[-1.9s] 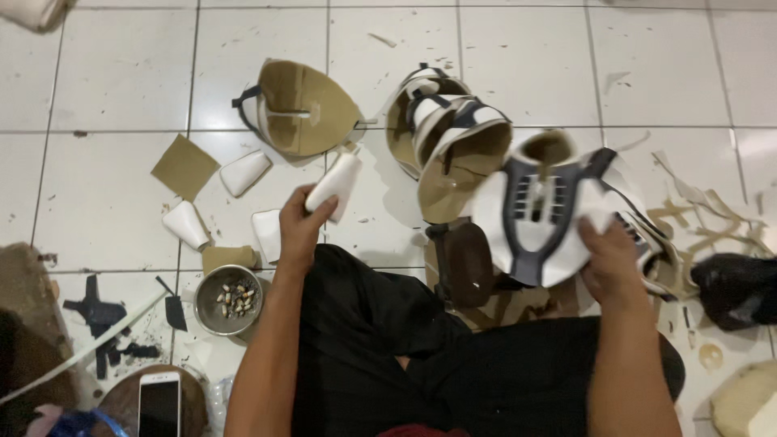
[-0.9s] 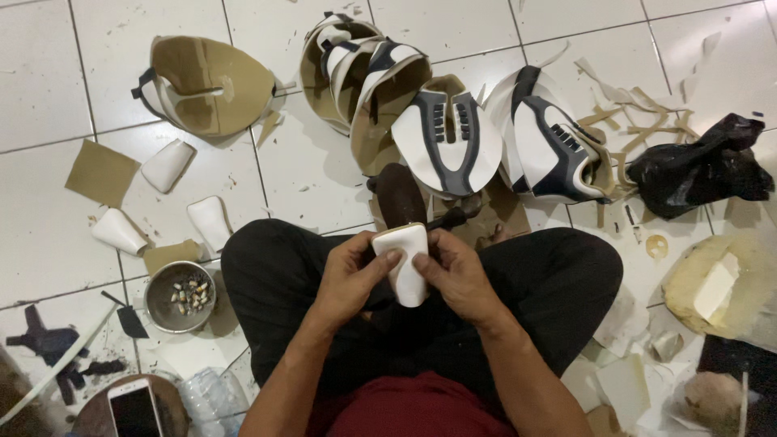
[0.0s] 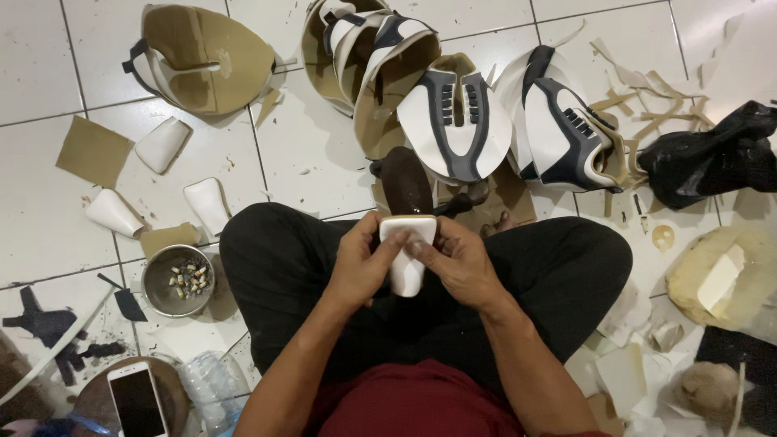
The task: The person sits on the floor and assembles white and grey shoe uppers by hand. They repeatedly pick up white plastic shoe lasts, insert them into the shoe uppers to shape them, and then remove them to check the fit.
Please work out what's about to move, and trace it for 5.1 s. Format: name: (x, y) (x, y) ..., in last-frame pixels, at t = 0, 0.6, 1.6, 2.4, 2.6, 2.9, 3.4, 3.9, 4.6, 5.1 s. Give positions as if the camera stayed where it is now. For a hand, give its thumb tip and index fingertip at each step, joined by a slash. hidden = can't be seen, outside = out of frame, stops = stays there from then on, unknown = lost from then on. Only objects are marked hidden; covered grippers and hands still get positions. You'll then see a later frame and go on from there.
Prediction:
white padded tongue-shaped insert: (407, 251) (404, 239) (406, 228) (395, 240) (400, 233) (402, 172) (397, 161) stops
white and grey shoe upper: (455, 124) (455, 124) (455, 124) (455, 124) (455, 124) (455, 124) (455, 124) (455, 124) (454, 122) (499, 88)
left hand: (408, 239)/(402, 241) (401, 238)/(396, 239) (408, 255)/(400, 247) (398, 259)/(395, 247) (397, 255)/(386, 248) (402, 201)/(381, 186) (400, 193)/(375, 169) (403, 198)/(405, 184) (403, 204)/(402, 182) (409, 210)/(403, 179)
right hand: (408, 247)/(410, 244) (404, 248)/(405, 244) (405, 247)/(414, 246) (402, 270)/(406, 254) (407, 258)/(414, 251) (409, 213)/(424, 202) (410, 202)/(428, 179) (416, 197)/(425, 190) (481, 145)/(514, 156) (519, 126)/(533, 97)

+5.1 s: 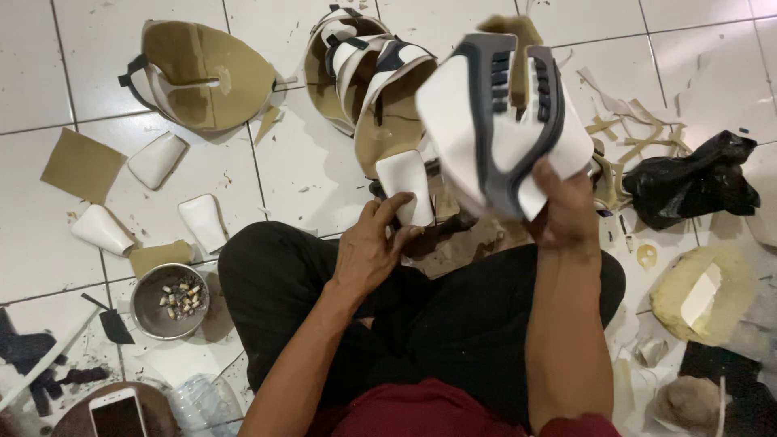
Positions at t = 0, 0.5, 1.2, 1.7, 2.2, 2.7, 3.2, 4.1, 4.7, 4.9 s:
white and grey shoe upper: (507, 119) (422, 207) (417, 218) (420, 217) (419, 216) (417, 230) (422, 223) (424, 218) stops
left hand: (417, 233)/(412, 202) (400, 239)/(394, 222) (399, 234)/(386, 210) (397, 278)/(393, 233) (389, 259)/(391, 223) (404, 258)/(378, 210) (392, 267)/(380, 220) (412, 246)/(410, 230) (418, 254)/(412, 223) (415, 247)/(410, 223)
right hand: (530, 157)/(541, 129) (444, 249)/(455, 215) (446, 232)/(453, 203) (439, 230)/(451, 207) (452, 223)/(451, 207) (451, 241)/(450, 226) (453, 235)/(454, 216) (454, 237)/(454, 215) (452, 242)/(459, 208) (446, 242)/(457, 206)

